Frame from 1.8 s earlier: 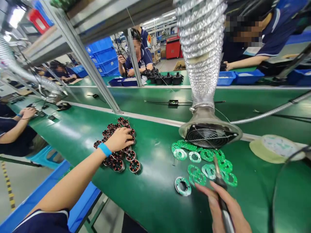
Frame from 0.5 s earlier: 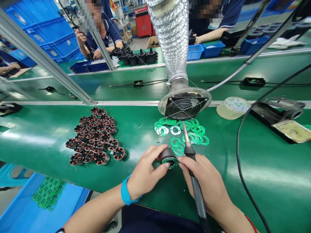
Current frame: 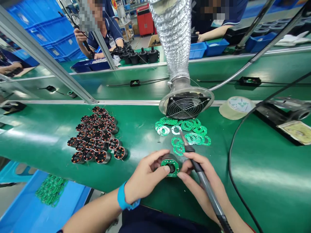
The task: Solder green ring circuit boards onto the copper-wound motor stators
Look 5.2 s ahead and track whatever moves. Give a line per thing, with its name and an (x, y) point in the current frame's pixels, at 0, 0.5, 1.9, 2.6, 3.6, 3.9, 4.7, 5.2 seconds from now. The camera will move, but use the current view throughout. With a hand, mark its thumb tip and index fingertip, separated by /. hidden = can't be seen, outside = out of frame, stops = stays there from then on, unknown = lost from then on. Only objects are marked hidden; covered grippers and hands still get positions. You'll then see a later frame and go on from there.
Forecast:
soldering iron: (200, 175) (200, 180) (193, 176) (189, 178) (189, 189) (253, 155) (210, 156) (193, 156)
stator with green ring board: (170, 166) (169, 185) (168, 173) (164, 168) (167, 195) (150, 123) (132, 95) (132, 95)
copper-wound motor stator: (120, 153) (120, 153) (120, 153) (120, 153) (120, 153) (120, 153) (120, 153) (147, 163)
left hand: (171, 168)/(172, 152) (169, 187)/(182, 182) (176, 177)/(176, 168) (164, 175)/(169, 159) (171, 189)/(176, 189) (151, 124)/(150, 120) (121, 133)/(121, 132) (146, 169)/(147, 159)
right hand: (180, 168)/(183, 155) (183, 178)/(177, 169) (174, 178)/(176, 160) (180, 170)/(172, 164) (176, 197)/(168, 188) (231, 147)/(226, 137) unknown

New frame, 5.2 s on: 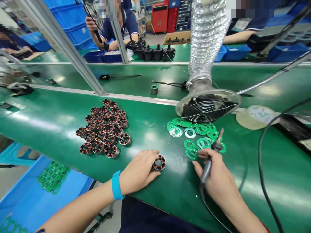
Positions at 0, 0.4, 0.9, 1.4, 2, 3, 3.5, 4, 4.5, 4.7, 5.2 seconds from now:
soldering iron: (210, 162) (200, 150) (222, 192) (219, 196) (214, 200) (215, 199) (214, 196) (211, 190) (192, 175) (201, 176) (194, 170)
copper-wound motor stator: (158, 163) (170, 152) (162, 158) (168, 161) (169, 160) (169, 158) (170, 159) (169, 158) (168, 158) (167, 157) (172, 164)
green ring circuit board: (191, 153) (189, 147) (180, 156) (180, 156) (179, 154) (180, 154) (180, 153) (180, 153) (180, 152) (179, 151) (178, 162)
left hand: (157, 169)/(160, 159) (171, 160)/(174, 148) (167, 166)/(172, 152) (171, 167)/(175, 156) (172, 165)/(176, 156) (173, 165)/(177, 153) (172, 163)/(176, 153) (171, 163)/(175, 152) (171, 162)/(175, 152) (173, 164)/(174, 151) (175, 175)/(176, 159)
right hand: (194, 159)/(198, 151) (188, 150)/(192, 140) (201, 176)/(197, 165) (204, 185)/(203, 182) (201, 190)/(198, 186) (200, 185)/(199, 183) (200, 184)/(199, 180) (198, 181)/(197, 171) (185, 167)/(179, 159) (188, 166)/(185, 156) (182, 162)/(180, 151)

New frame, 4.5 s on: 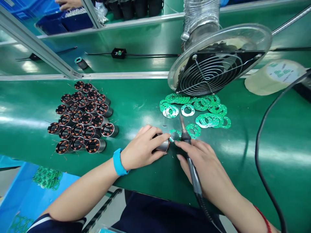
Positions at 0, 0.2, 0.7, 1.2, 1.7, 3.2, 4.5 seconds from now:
soldering iron: (190, 162) (201, 162) (193, 157) (188, 161) (194, 169) (187, 160) (209, 167)
copper-wound motor stator: (162, 144) (160, 144) (166, 150) (168, 152) (168, 152) (171, 152) (172, 151)
green ring circuit board: (175, 135) (174, 135) (172, 149) (171, 151) (169, 151) (172, 150) (173, 149)
left hand: (166, 149)/(170, 137) (168, 151)/(168, 136) (171, 162)/(171, 144) (165, 144)/(166, 148) (164, 143)/(163, 145) stops
right hand: (182, 153)/(175, 144) (186, 151)/(182, 141) (178, 148)/(175, 136) (173, 154)/(166, 139) (181, 158)/(173, 146) (172, 154)/(172, 139) (192, 160)/(190, 142)

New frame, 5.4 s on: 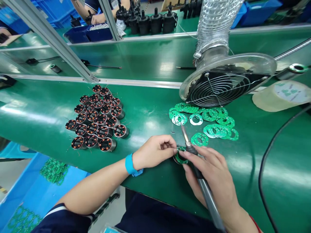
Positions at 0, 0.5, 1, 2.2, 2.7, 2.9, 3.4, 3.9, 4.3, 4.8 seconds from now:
soldering iron: (199, 176) (222, 190) (207, 170) (239, 182) (248, 193) (248, 200) (244, 189) (236, 190) (234, 189) (238, 186)
copper-wound motor stator: (180, 157) (181, 157) (181, 155) (219, 184) (245, 208) (238, 203) (221, 178) (244, 203) (220, 184) (213, 192)
green ring circuit board: (181, 155) (182, 155) (182, 154) (223, 191) (247, 207) (241, 204) (229, 191) (248, 203) (228, 198) (219, 197)
left hand: (178, 150)/(175, 152) (171, 150)/(170, 151) (171, 149)/(170, 151) (195, 171)/(190, 148) (210, 180)/(206, 176) (197, 177)/(199, 165) (190, 172)/(193, 149) (212, 183)/(202, 165) (187, 179)/(193, 155) (195, 186)/(192, 160)
right hand: (186, 162)/(179, 155) (210, 182)/(201, 174) (187, 162)/(191, 141) (204, 178)/(213, 155) (214, 182)/(221, 168) (222, 179)/(217, 176) (211, 171)/(213, 154) (201, 184)/(215, 163) (215, 174)/(212, 166) (206, 175)/(206, 157)

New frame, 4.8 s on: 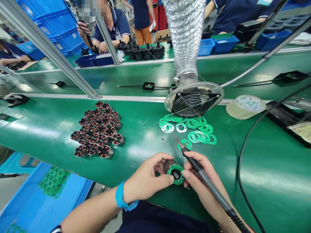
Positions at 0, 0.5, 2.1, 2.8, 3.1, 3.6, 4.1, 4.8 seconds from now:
soldering iron: (204, 177) (201, 180) (218, 154) (187, 170) (192, 174) (201, 176) (216, 180) (215, 181)
copper-wound motor stator: (173, 172) (174, 181) (130, 92) stops
copper-wound motor stator: (118, 139) (118, 139) (126, 148) (159, 159) (166, 164) (170, 169) (163, 156) (163, 152)
green ring circuit board: (175, 174) (175, 181) (129, 90) stops
left hand: (174, 180)/(175, 160) (173, 181)/(180, 175) (130, 154)/(131, 151) (165, 169)/(161, 156) (171, 166)/(166, 160) (174, 175)/(171, 166) (161, 163)/(171, 151) (167, 159)/(168, 148)
right hand: (183, 171)/(183, 156) (184, 187)/(185, 163) (201, 159)/(197, 148) (174, 164)/(172, 152) (176, 169)/(175, 159) (186, 168)/(185, 161) (200, 166)/(197, 152) (199, 172)/(195, 167)

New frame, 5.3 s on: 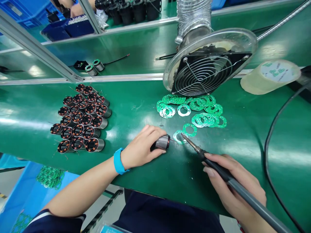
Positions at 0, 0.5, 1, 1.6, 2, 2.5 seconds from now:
soldering iron: (226, 176) (205, 161) (186, 146) (173, 151) (187, 160) (201, 171)
copper-wound motor stator: (162, 142) (161, 145) (156, 145) (160, 146) stops
green ring circuit board: (180, 137) (183, 144) (159, 146) (156, 145) (152, 145) (156, 145)
left hand: (166, 149)/(168, 138) (170, 155)/(163, 141) (154, 151)/(162, 139) (160, 142)/(155, 142) (155, 139)/(155, 141) (155, 138)/(154, 140)
right hand: (206, 166)/(202, 156) (185, 149)/(187, 137) (168, 147)/(167, 132) (161, 150)/(155, 130) (174, 152)/(168, 135) (189, 165)/(181, 159)

